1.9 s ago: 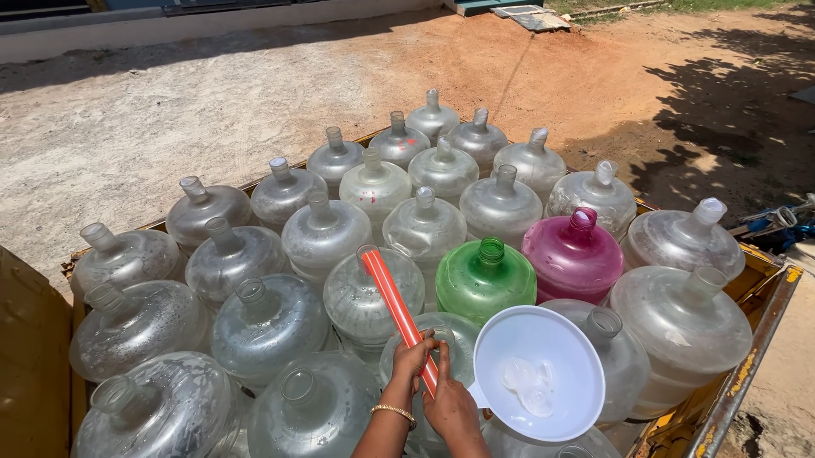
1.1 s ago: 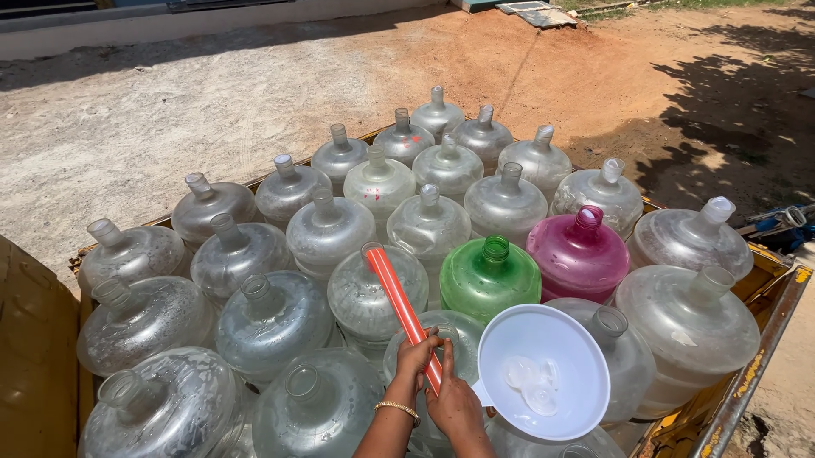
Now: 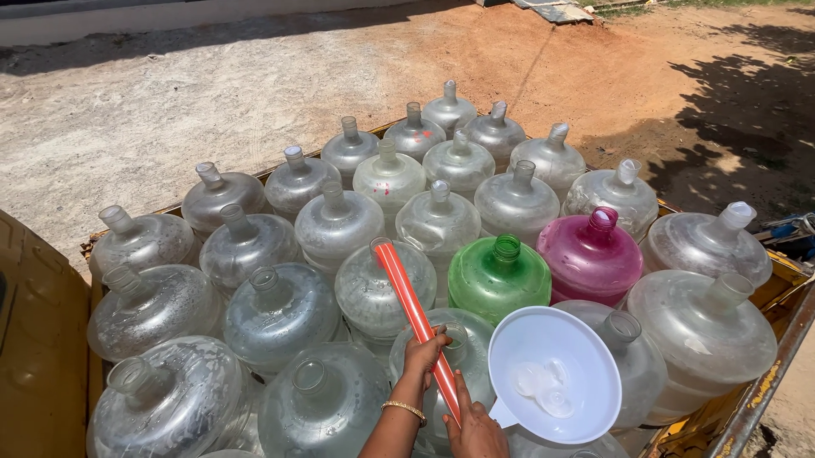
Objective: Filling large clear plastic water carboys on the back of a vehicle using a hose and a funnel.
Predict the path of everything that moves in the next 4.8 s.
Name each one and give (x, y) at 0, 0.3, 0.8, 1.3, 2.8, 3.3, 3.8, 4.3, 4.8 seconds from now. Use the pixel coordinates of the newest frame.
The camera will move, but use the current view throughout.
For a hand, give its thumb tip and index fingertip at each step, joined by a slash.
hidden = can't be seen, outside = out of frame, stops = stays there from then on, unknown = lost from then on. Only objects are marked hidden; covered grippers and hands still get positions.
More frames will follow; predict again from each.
orange-red hose with white stripes: (416, 318) (423, 318) (462, 324) (426, 303) (422, 299) stops
left hand: (448, 340)/(443, 328) (452, 329)/(436, 321) (455, 286)/(425, 274) (443, 303)/(422, 293) (439, 308)/(411, 296) (444, 311)/(416, 297) stops
right hand: (447, 418)/(464, 369) (459, 409)/(477, 371) (463, 358)/(474, 347) (440, 361)/(469, 344) (450, 380)/(456, 339) stops

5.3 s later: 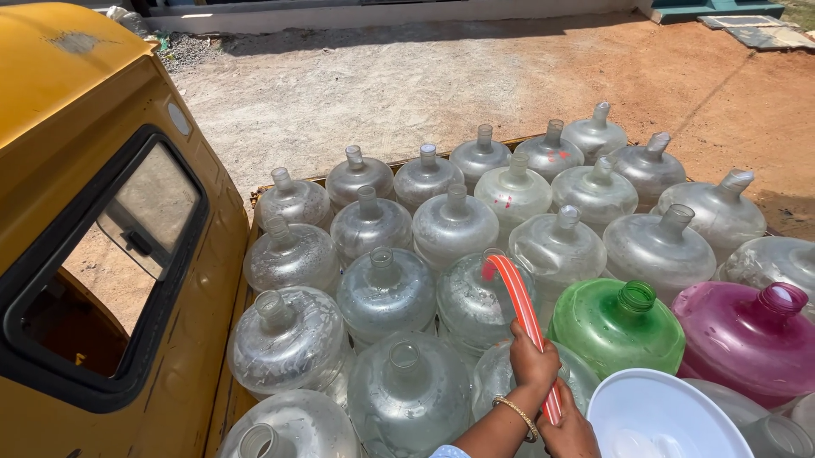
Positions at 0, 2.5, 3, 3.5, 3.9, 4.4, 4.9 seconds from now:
orange-red hose with white stripes: (527, 316) (321, 382) (321, 390) (339, 397) (332, 385) (330, 392) (331, 399)
left hand: (544, 340)/(525, 324) (290, 337)/(295, 338) (298, 309)/(272, 301) (302, 315)/(277, 309) (304, 312)/(277, 300) (296, 313)/(278, 302) (295, 313)/(275, 300)

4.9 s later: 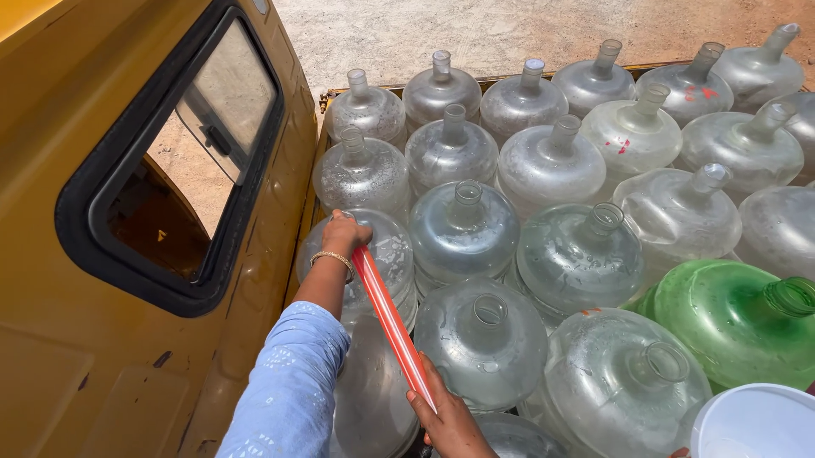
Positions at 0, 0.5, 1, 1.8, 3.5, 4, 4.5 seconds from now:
orange-red hose with white stripes: (392, 324) (405, 343) (406, 345) (410, 344) (395, 335) stops

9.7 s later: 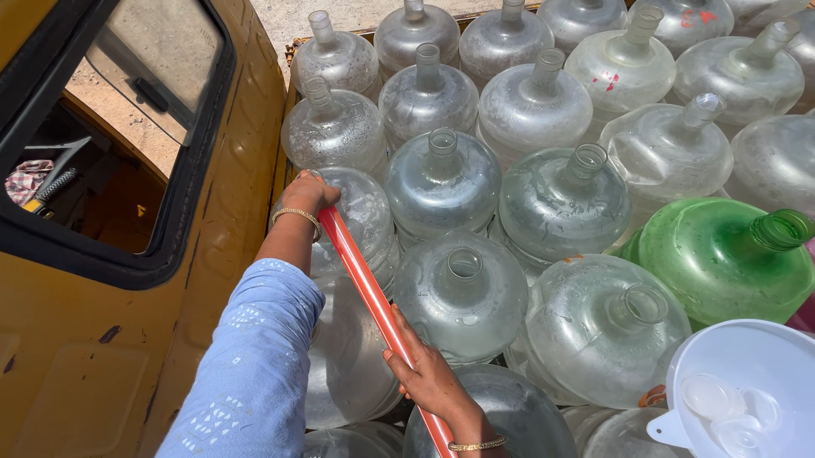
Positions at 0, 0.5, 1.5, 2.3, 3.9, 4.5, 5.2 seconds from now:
orange-red hose with white stripes: (381, 309) (382, 306) (386, 307) (379, 302) (349, 283) (373, 287) (404, 338)
left hand: (334, 196)/(311, 184) (336, 192)/(314, 180) (336, 194)/(314, 180) (334, 197)/(313, 182) (314, 297)/(308, 297) (327, 289)/(322, 289) outside/(437, 380)
right hand: (383, 356)/(398, 304) (383, 352)/(399, 301) (386, 353)/(402, 301) (387, 358)/(403, 304) (414, 413)/(417, 387) (451, 434)/(433, 369) (450, 431)/(435, 355)

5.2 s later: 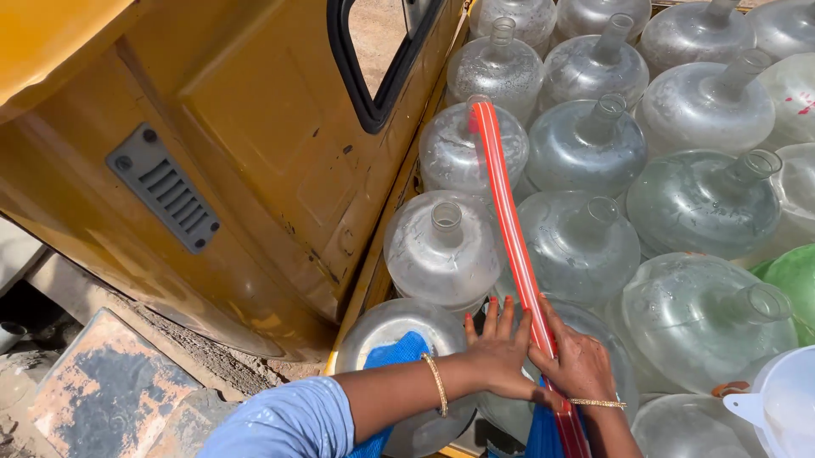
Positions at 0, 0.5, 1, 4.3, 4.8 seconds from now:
orange-red hose with white stripes: (521, 265) (538, 304) (445, 296) hidden (396, 210)
right hand: (531, 347)/(543, 288) (527, 328)/(547, 286) (423, 288)/(434, 288) (448, 299)/(440, 279) (419, 157)/(409, 146)

